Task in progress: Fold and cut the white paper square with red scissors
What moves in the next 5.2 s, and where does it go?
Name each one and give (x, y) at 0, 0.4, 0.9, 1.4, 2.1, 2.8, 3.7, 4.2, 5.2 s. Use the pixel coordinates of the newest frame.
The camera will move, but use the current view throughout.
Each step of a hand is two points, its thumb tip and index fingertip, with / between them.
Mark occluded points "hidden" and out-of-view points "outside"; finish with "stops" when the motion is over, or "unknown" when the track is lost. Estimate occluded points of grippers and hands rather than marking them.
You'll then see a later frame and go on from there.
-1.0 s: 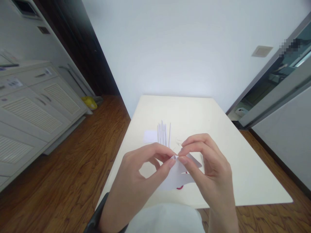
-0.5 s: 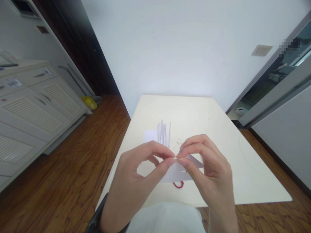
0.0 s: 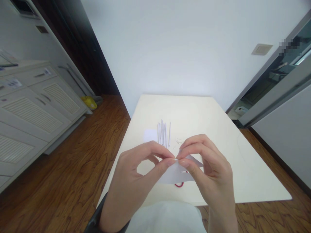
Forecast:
white paper square with slits: (177, 172) (176, 174) (175, 173) (176, 169) (177, 167) (178, 165) (178, 165) (178, 166) (177, 174)
left hand: (169, 160)/(173, 163) (168, 159)/(172, 164) (170, 159)/(175, 160) (170, 157)/(173, 159) (171, 155)/(175, 156) (172, 153)/(176, 154) (172, 152)/(176, 156) (171, 153)/(174, 157) (172, 155)/(176, 159)
right hand: (177, 158)/(179, 162) (176, 161)/(179, 162) (177, 159)/(178, 160) (179, 156)/(177, 159) (178, 155)/(179, 156) (181, 153)/(180, 155) (182, 153)/(182, 156) (183, 152)/(182, 156) (180, 157)/(180, 159)

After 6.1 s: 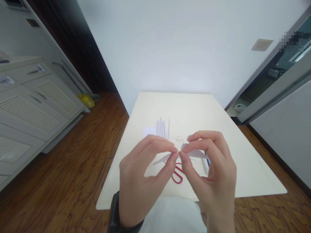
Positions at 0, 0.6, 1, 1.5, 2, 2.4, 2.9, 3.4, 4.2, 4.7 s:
white paper square with slits: (187, 151) (180, 159) (184, 184) (185, 189) (185, 194) (185, 194) (183, 194) (180, 200) (179, 202) (177, 194)
left hand: (171, 155)/(179, 155) (171, 158)/(178, 160) (177, 170)/(181, 174) (179, 171)/(183, 174) (180, 172)/(188, 175) (186, 177)/(188, 182) (183, 176)/(185, 176) (187, 188)/(186, 185) (191, 186)/(187, 186) (185, 180)/(186, 184)
right hand: (185, 155)/(185, 154) (186, 163)/(185, 164) (190, 166)/(190, 169) (187, 170)/(189, 173) (186, 174)/(189, 174) (188, 172)/(189, 177) (184, 177)/(186, 175) (183, 186)/(184, 182) (185, 188)/(188, 187) (183, 189)/(188, 188)

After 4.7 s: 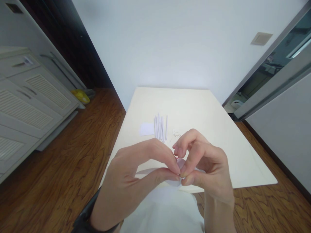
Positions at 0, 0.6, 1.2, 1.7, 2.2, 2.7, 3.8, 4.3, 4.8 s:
white paper square with slits: (171, 188) (176, 184) (176, 189) (177, 185) (181, 189) (178, 186) (175, 192) (170, 180) (165, 182)
left hand: (180, 173)/(181, 178) (178, 172)/(185, 179) (176, 172)/(180, 177) (175, 170)/(182, 173) (175, 167)/(178, 170) (175, 169)/(181, 174) (172, 162)/(177, 163) (163, 146)/(167, 151) (164, 145)/(164, 148)
right hand: (177, 182)/(183, 181) (179, 178)/(182, 179) (180, 172)/(180, 173) (179, 165)/(180, 170) (180, 165)/(182, 168) (179, 169)/(182, 171) (188, 145)/(181, 151) unknown

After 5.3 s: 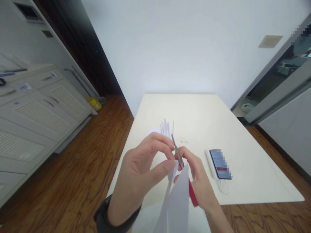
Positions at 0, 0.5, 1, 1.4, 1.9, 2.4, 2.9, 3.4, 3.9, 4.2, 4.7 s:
white paper square with slits: (175, 202) (178, 208) (176, 210) (173, 212) (171, 213) (172, 210) (173, 207) (172, 207) (169, 210) stops
red-handled scissors: (184, 168) (185, 175) (186, 174) (187, 175) (187, 173) (191, 172) (187, 172) (187, 171) (187, 173) (187, 173) (192, 173)
left hand: (174, 160)/(175, 164) (175, 169)/(175, 170) (175, 171)/(176, 171) (177, 173)/(175, 174) (175, 168)/(176, 169) (174, 168)/(173, 174) (174, 169)/(174, 169) (177, 173)/(176, 168) (177, 172)/(176, 172) (179, 177)/(175, 172) (172, 171)/(175, 172)
right hand: (174, 173)/(181, 170) (181, 187)/(188, 174) (180, 185)/(191, 179) (183, 186)/(192, 181) (179, 180)/(194, 182) (187, 179)/(194, 176) (193, 182)/(194, 178) (197, 186)/(195, 179) (199, 186)/(198, 182) (198, 183)/(197, 180) (179, 178)/(194, 177)

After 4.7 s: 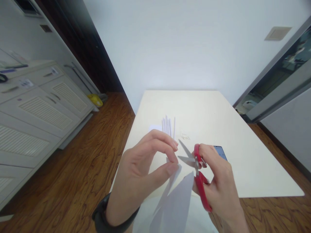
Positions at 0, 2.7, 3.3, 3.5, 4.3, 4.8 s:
white paper square with slits: (174, 203) (183, 155) (182, 153) (181, 153) (191, 173) (189, 181)
left hand: (176, 163)/(179, 165) (171, 138)/(170, 134) (169, 137)/(163, 138) (169, 139)/(161, 142) (187, 159)/(191, 156) (185, 157)/(187, 159)
right hand: (182, 172)/(198, 171) (211, 139)/(186, 145) (208, 148)/(201, 146) (202, 146)/(202, 150) (194, 154)/(197, 155) (191, 157)/(193, 160)

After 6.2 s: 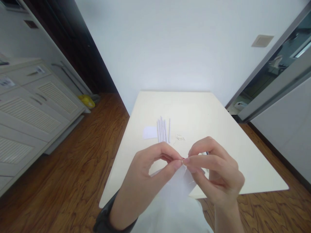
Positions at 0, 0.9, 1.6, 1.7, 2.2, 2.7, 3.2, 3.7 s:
right hand: (192, 164)/(184, 165) (196, 168)/(187, 162) (190, 165)/(190, 167) (190, 164)/(190, 166) (189, 163)/(189, 164) stops

